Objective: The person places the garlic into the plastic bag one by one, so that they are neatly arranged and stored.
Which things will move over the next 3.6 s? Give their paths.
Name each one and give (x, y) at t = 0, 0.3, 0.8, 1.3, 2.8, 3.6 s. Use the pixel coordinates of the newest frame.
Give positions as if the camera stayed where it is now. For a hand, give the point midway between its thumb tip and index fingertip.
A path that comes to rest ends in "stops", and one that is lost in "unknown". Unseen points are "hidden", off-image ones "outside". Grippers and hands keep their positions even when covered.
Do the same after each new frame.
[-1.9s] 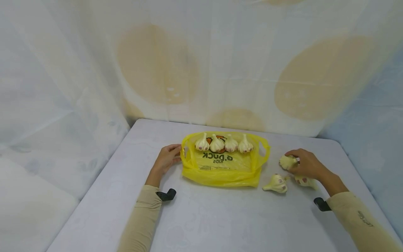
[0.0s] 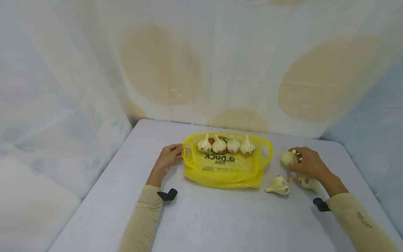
white garlic bulb: (290, 158) (289, 149) (274, 136) (251, 136) (250, 136) (241, 140)
right hand: (289, 159) (289, 150) (274, 137) (252, 137) (255, 134) (245, 139)

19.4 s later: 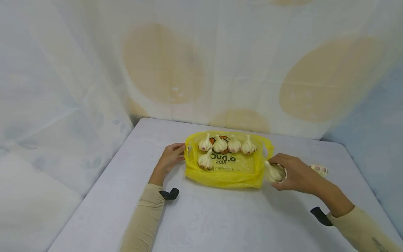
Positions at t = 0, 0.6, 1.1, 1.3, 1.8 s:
white garlic bulb: (275, 172) (256, 154) (246, 149) (246, 150) (242, 153)
right hand: (270, 175) (255, 156) (242, 151) stops

